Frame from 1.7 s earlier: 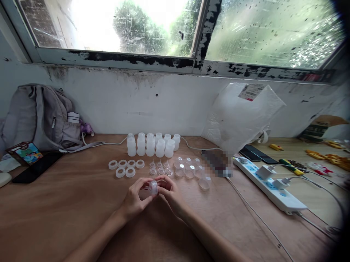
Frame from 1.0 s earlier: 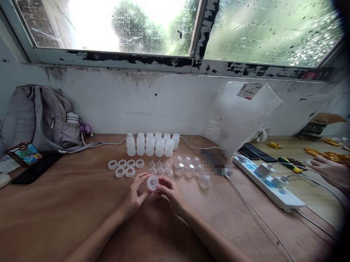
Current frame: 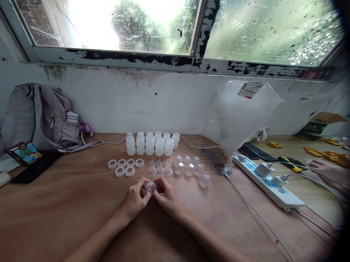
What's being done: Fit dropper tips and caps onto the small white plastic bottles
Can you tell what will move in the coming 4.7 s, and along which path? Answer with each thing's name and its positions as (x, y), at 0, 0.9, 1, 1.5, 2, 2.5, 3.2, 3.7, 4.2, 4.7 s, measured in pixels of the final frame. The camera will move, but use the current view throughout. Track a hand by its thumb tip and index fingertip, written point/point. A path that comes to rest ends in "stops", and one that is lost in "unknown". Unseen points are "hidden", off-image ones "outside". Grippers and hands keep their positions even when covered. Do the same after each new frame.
left hand: (149, 191)/(150, 184) (150, 185)/(152, 185) (150, 185)/(152, 185) (151, 185)/(150, 190) (151, 186)/(149, 190) (152, 188)/(150, 189) (152, 190)/(150, 187) (146, 188)/(148, 183) (153, 191)/(150, 177) (152, 192)/(149, 182)
right hand: (153, 189)/(153, 186) (153, 184)/(152, 184) (153, 184)/(152, 185) (153, 184)/(152, 187) (152, 187)/(152, 188) (153, 186)/(153, 188) (154, 189)/(154, 189) (155, 184)/(153, 178) (157, 182)/(156, 183) (157, 185)/(157, 184)

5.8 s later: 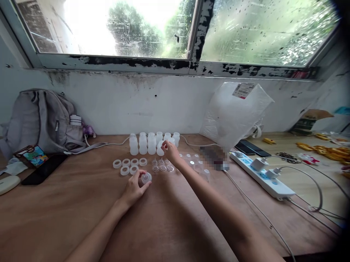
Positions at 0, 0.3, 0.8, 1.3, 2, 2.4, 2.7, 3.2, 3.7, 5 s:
small white plastic bottle: (161, 148) (166, 150) (163, 177) (158, 181) (163, 184) (164, 191) (162, 189) (160, 182) (161, 187) (161, 189)
left hand: (150, 182)/(147, 175) (147, 176)/(144, 169) (143, 171)/(143, 170) (148, 175)/(147, 172) (153, 181)/(152, 173) (148, 178)/(152, 170) (146, 173)/(148, 165) (147, 174)/(147, 167) (148, 174)/(146, 164) (151, 179)/(150, 171)
right hand: (163, 147)/(161, 145) (171, 148)/(172, 148) (161, 181)/(164, 165) (159, 187)/(156, 171) (160, 193)/(156, 180) (161, 188)/(156, 189) (159, 187)/(157, 183) (159, 188)/(158, 177) (158, 187)/(156, 181) (158, 191)/(158, 182)

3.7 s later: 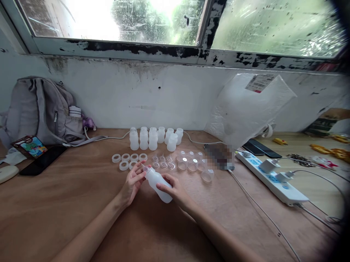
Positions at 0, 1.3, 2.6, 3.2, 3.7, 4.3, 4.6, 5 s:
white plastic collar ring: (150, 173) (151, 175) (153, 177) (155, 164) (163, 167) (161, 179) (156, 171) (160, 175)
clear silicone dropper tip: (147, 169) (147, 171) (152, 171) (156, 158) (167, 163) (167, 178) (161, 170) (165, 173)
small white plastic bottle: (161, 187) (161, 189) (158, 199) (152, 179) (152, 179) (148, 181) (143, 175) (147, 178)
clear plastic dome cap: (207, 175) (207, 175) (207, 175) (207, 175) (206, 179) (192, 182) (176, 173) (171, 174)
left hand: (147, 171)/(146, 160) (150, 177)/(150, 168) (150, 179)/(156, 174) (157, 181)/(157, 177) (155, 181)/(154, 172) (146, 174)/(146, 171) (140, 168)/(140, 168) (145, 171)/(144, 171)
right hand: (158, 185)/(156, 179) (158, 190)/(158, 179) (158, 197)/(150, 202) (161, 177)/(161, 185) (201, 175)/(202, 169) (194, 176)/(193, 170) (180, 169)/(179, 162) (176, 172)/(175, 169)

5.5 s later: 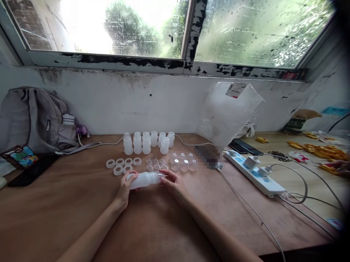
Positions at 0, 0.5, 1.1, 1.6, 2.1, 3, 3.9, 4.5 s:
white plastic collar ring: (154, 178) (154, 180) (160, 193) (164, 198) (163, 190) hidden hidden hidden
clear silicone dropper tip: (159, 177) (159, 180) (165, 193) (169, 199) (169, 190) hidden hidden hidden
small white plastic bottle: (140, 180) (139, 181) (144, 191) (148, 198) (148, 187) (153, 145) (155, 145) (156, 146)
clear plastic dome cap: (160, 178) (159, 180) (165, 193) (168, 199) (169, 190) (156, 134) stops
white plastic collar ring: (127, 170) (127, 170) (127, 170) (127, 170) (127, 170) (127, 170) (128, 170) (138, 175)
left hand: (137, 174)/(137, 174) (136, 177)/(136, 177) (142, 185)/(141, 185) (145, 193)/(144, 191) (145, 184)/(144, 181) (134, 177)/(136, 168) (130, 176)/(131, 168) (139, 180)/(140, 176)
right hand: (162, 178)/(160, 171) (162, 181)/(159, 173) (166, 177)/(157, 188) (167, 184)/(168, 197) (172, 176)/(163, 183) (155, 134)/(158, 129) (155, 139)/(157, 133) (166, 166)/(165, 163)

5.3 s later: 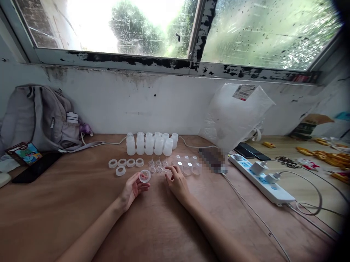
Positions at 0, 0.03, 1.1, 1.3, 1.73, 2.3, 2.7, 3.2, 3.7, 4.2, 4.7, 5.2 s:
white plastic collar ring: (145, 175) (145, 175) (151, 183) (153, 184) (154, 186) (155, 186) (152, 186) (152, 188) (151, 188) (151, 188) (152, 190) (151, 185)
clear silicone dropper tip: (166, 170) (166, 170) (154, 182) (154, 183) (153, 186) (154, 186) (152, 186) stops
left hand: (140, 173)/(145, 176) (140, 173)/(145, 176) (149, 178)/(151, 178) (151, 180)/(153, 180) (156, 190)/(157, 180) (155, 190)/(157, 179) (153, 187)/(155, 181) (152, 188)/(155, 182) (151, 183)/(152, 184) (151, 183)/(152, 188) (152, 185)/(150, 189) (151, 188)/(152, 183)
right hand: (167, 174)/(165, 169) (167, 174)/(165, 169) (157, 186)/(156, 183) (157, 185)/(158, 180) (156, 186)/(156, 181) (154, 186)/(156, 184) (155, 185)/(155, 183) (154, 186)/(156, 185) (153, 184)/(152, 185) (152, 183)/(154, 187) (153, 184)/(155, 189) (155, 187)/(152, 184)

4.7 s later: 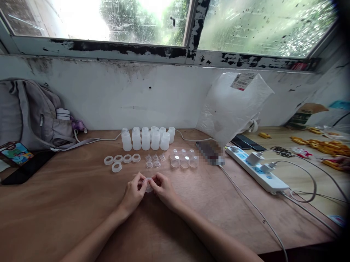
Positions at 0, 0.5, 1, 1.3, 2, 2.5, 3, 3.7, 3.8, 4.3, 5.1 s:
clear silicone dropper tip: (148, 185) (148, 182) (148, 182) (148, 182) (148, 183) (149, 183) (149, 184) (147, 176) (147, 176) (150, 179) (149, 184)
left hand: (149, 180)/(147, 185) (148, 183)/(148, 179) (148, 184)/(148, 177) (148, 185)/(148, 177) (148, 184)/(147, 179) (148, 179)/(148, 181) (148, 181)/(147, 182) (146, 179)/(146, 176) (145, 178)/(146, 175) (144, 176)/(147, 176) (149, 189)/(152, 183)
right hand: (149, 180)/(151, 184) (152, 182)/(149, 179) (151, 184)/(150, 179) (151, 183)/(150, 179) (151, 183)/(151, 181) (151, 180)/(151, 181) (151, 180)/(151, 182) (152, 179)/(151, 171) (154, 174)/(153, 166) (154, 175)/(153, 176) (154, 180)/(154, 180)

